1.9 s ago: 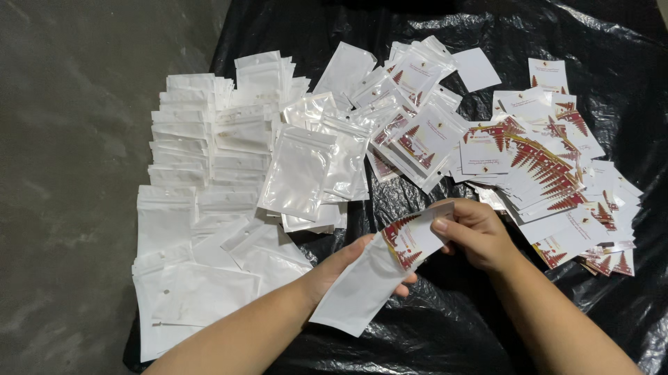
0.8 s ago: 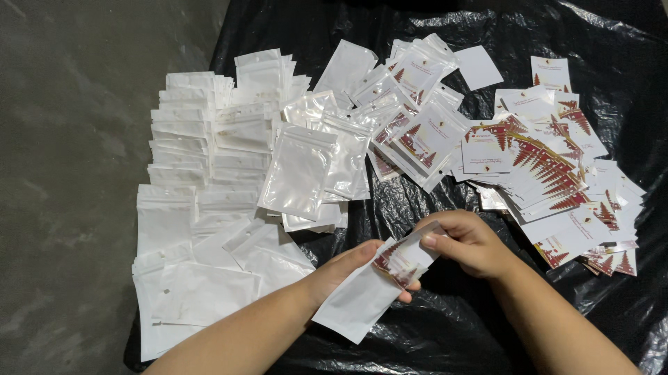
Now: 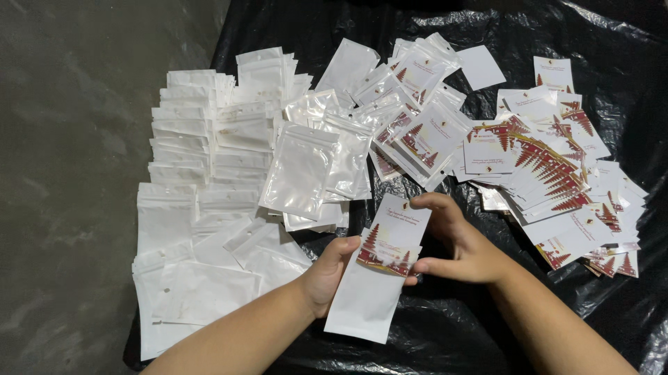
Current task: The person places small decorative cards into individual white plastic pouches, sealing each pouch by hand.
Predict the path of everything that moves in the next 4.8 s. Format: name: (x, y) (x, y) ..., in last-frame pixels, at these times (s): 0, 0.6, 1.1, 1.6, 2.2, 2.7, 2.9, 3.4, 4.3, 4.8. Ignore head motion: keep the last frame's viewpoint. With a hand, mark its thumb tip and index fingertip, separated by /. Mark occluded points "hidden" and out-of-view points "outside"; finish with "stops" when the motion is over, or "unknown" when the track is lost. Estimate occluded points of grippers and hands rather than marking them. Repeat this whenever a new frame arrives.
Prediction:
white plastic zip pouch: (368, 289) (370, 279) (368, 276) (370, 281) (370, 285) (375, 279) (375, 274) (382, 268) (390, 266) (388, 259)
white card with red temple print: (394, 236) (384, 246) (376, 261) (373, 273) (369, 290) (374, 286) (374, 280) (382, 274) (391, 273) (388, 265)
left hand: (362, 238)/(409, 247) (362, 235)/(402, 239) (361, 232)/(405, 246) (365, 239)/(391, 241) (368, 240)/(391, 248) (353, 232)/(401, 249) (339, 217)/(402, 237) (378, 240)/(376, 236) (367, 236)/(387, 237) (360, 231)/(372, 251)
right hand: (417, 263)/(415, 204) (407, 264)/(400, 216) (407, 261)/(395, 232) (404, 265)/(392, 244) (404, 269)/(389, 257) (402, 261)/(383, 245) (401, 248)/(387, 215) (388, 243)/(389, 243) (408, 224)/(401, 245) (408, 229)/(386, 227)

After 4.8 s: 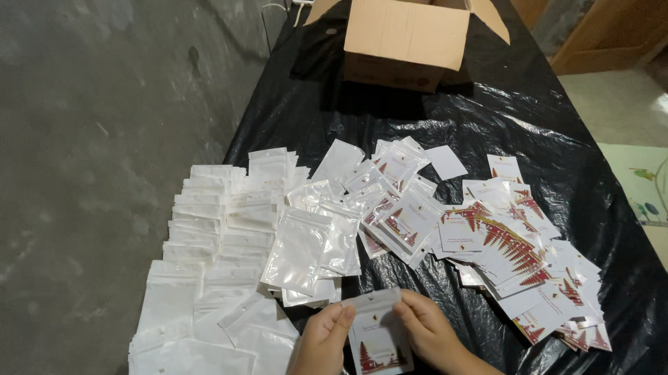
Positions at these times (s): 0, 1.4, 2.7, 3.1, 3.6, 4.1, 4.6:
white plastic zip pouch: (378, 333) (409, 234) stops
white card with red temple print: (378, 340) (407, 239) stops
white plastic zip pouch: (296, 250) (301, 242) (373, 366) (361, 356) (365, 361) outside outside
left hand: (352, 306)/(363, 326) (314, 281)/(278, 238) (351, 367)/(380, 303) (329, 330)/(361, 293) (341, 316)/(362, 297) (373, 335)/(378, 322) (369, 332)/(373, 320)
right hand: (395, 303)/(375, 302) (418, 265)/(395, 286) (386, 374)/(376, 367) (382, 350)/(391, 358) (384, 346)/(397, 305) (376, 369)/(394, 357) (382, 351)/(387, 358)

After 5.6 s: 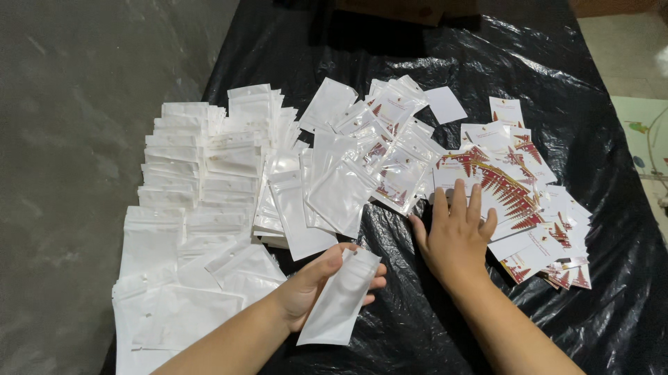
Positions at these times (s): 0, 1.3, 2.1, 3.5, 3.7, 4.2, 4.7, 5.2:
white plastic zip pouch: (339, 297) (331, 287) (340, 294) (334, 305) (333, 310) (336, 315) (339, 302) (339, 299)
white card with red temple print: (457, 175) (394, 209) (388, 222) (390, 264) (386, 272) (377, 282) (369, 248) (365, 254)
left hand: (341, 260)/(361, 253) (327, 243)/(357, 230) (341, 256)/(367, 239) (348, 255)/(383, 273) (353, 260)/(382, 275) (356, 261)/(397, 287) (333, 242)/(384, 258) (335, 245)/(384, 260)
right hand: (412, 220)/(440, 192) (412, 241)/(441, 216) (397, 234)/(404, 196) (402, 252)/(391, 243) (399, 260)/(387, 252) (389, 268)/(377, 260) (396, 276)/(388, 219) (387, 282)/(381, 225)

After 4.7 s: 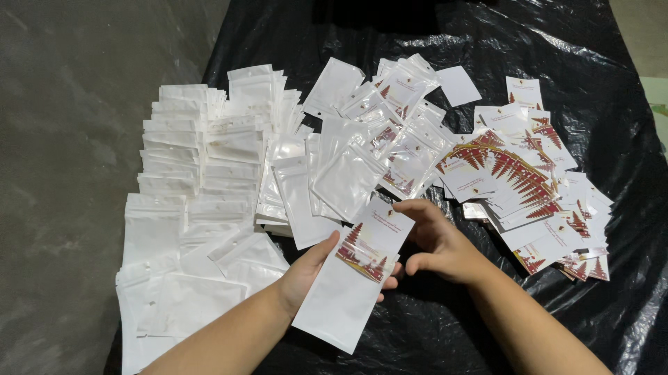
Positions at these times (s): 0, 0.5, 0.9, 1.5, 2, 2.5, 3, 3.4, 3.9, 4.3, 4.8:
white plastic zip pouch: (343, 294) (344, 291) (343, 291) (345, 286) (347, 291) (350, 295) (375, 267) (369, 258) (372, 281) (374, 298) (373, 299)
white card with red temple print: (375, 241) (370, 247) (366, 254) (359, 266) (350, 291) (347, 304) (374, 276) (369, 266) (375, 288) (375, 305) (374, 307)
left hand: (337, 232)/(390, 249) (339, 236)/(390, 251) (337, 234)/(388, 253) (341, 235)/(388, 250) (346, 238)/(384, 256) (357, 248)/(388, 255) (364, 256)/(377, 254) (367, 266)/(364, 241) (367, 263)/(372, 273) (371, 277)/(352, 294) (370, 273)/(359, 292)
right hand: (403, 269)/(394, 209) (393, 274)/(387, 215) (390, 276)/(382, 221) (386, 271)/(378, 235) (385, 275)/(371, 262) (382, 282)/(367, 280) (385, 252)/(383, 230) (380, 247)/(376, 226) (375, 260)/(366, 257) (374, 273)/(380, 279) (374, 271)/(384, 285)

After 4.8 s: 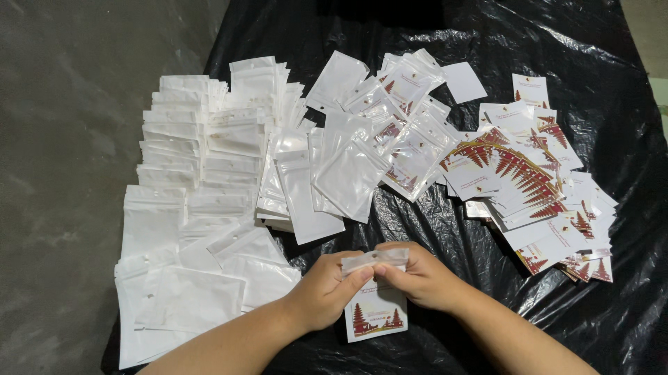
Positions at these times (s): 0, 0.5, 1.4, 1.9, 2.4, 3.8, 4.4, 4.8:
white plastic zip pouch: (375, 295) (372, 292) (365, 276) (425, 158) (445, 138) stops
white card with red temple print: (376, 302) (372, 300) (366, 284) (422, 164) (443, 141) stops
white plastic zip pouch: (352, 180) (352, 180) (352, 180) (352, 180) (352, 180) (343, 279) (351, 317) (356, 321)
left hand: (371, 268)/(360, 288) (369, 262)/(354, 284) (332, 251)/(368, 271) (375, 276)/(377, 271) (375, 284)/(378, 297) (322, 237)/(367, 232) (370, 284)/(390, 304) (360, 300)/(384, 303)
right hand: (375, 266)/(385, 281) (376, 261)/(354, 275) (391, 268)/(361, 275) (437, 189)/(428, 195) (378, 241)/(364, 219) (404, 283)/(390, 283) (365, 285)/(369, 285) (364, 297)/(380, 299)

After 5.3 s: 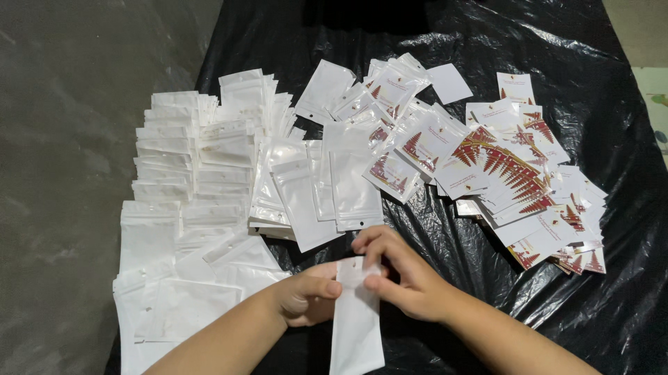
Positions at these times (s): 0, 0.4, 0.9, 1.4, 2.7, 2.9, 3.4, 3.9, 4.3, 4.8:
white plastic zip pouch: (356, 316) (346, 300) (343, 301) (333, 292) (331, 285) (332, 285) (329, 282) (336, 282) (337, 286) (340, 301)
white card with red temple print: (461, 173) (461, 173) (460, 178) (444, 198) (392, 225) (393, 241) (392, 240) (395, 199) (388, 234) (402, 258)
left hand: (341, 291)/(380, 274) (325, 273)/(375, 253) (323, 273)/(377, 257) (313, 261)/(373, 252) (313, 253)/(373, 248) (313, 255)/(373, 247) (311, 254)/(371, 245) (328, 256)/(366, 238) (332, 238)/(380, 258) (352, 266)/(380, 272)
right hand: (368, 279)/(367, 270) (403, 223)/(424, 181) (424, 216)/(444, 181) (418, 219)/(437, 187) (414, 233)/(398, 196) (396, 246)/(385, 231) (417, 244)/(405, 237) (416, 199)/(419, 193) (409, 223)/(397, 209) (417, 240)/(402, 239)

